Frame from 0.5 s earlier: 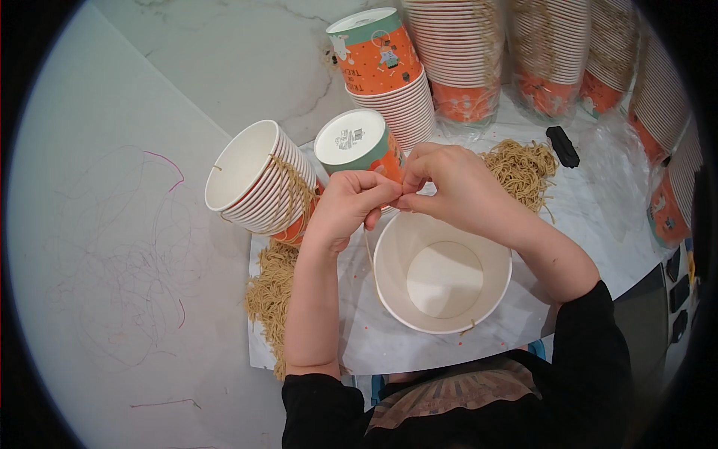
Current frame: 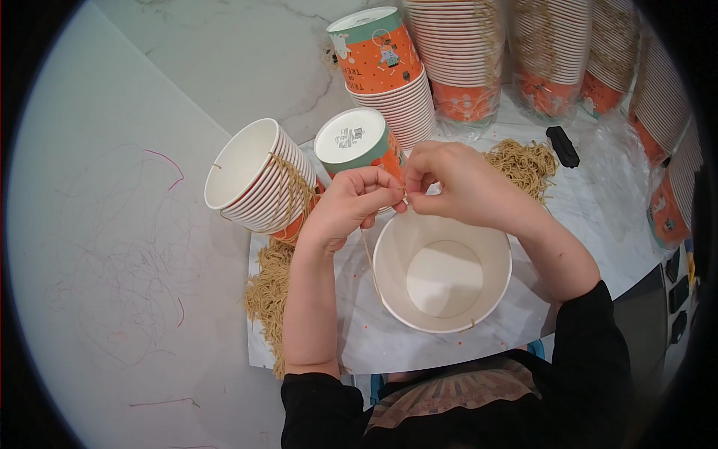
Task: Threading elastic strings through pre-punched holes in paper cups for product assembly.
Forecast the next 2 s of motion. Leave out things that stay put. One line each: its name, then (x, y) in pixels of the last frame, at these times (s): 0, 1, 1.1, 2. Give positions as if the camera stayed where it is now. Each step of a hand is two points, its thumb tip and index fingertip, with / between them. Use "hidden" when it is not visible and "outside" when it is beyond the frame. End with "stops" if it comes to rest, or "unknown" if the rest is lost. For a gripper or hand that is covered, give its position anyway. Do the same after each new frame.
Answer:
left hand: (399, 192)/(400, 193) (401, 188)/(404, 195) (403, 186)/(401, 194) (396, 177)/(397, 171)
right hand: (417, 200)/(421, 190) (425, 192)/(421, 182) (420, 198)/(417, 189) (408, 183)/(415, 178)

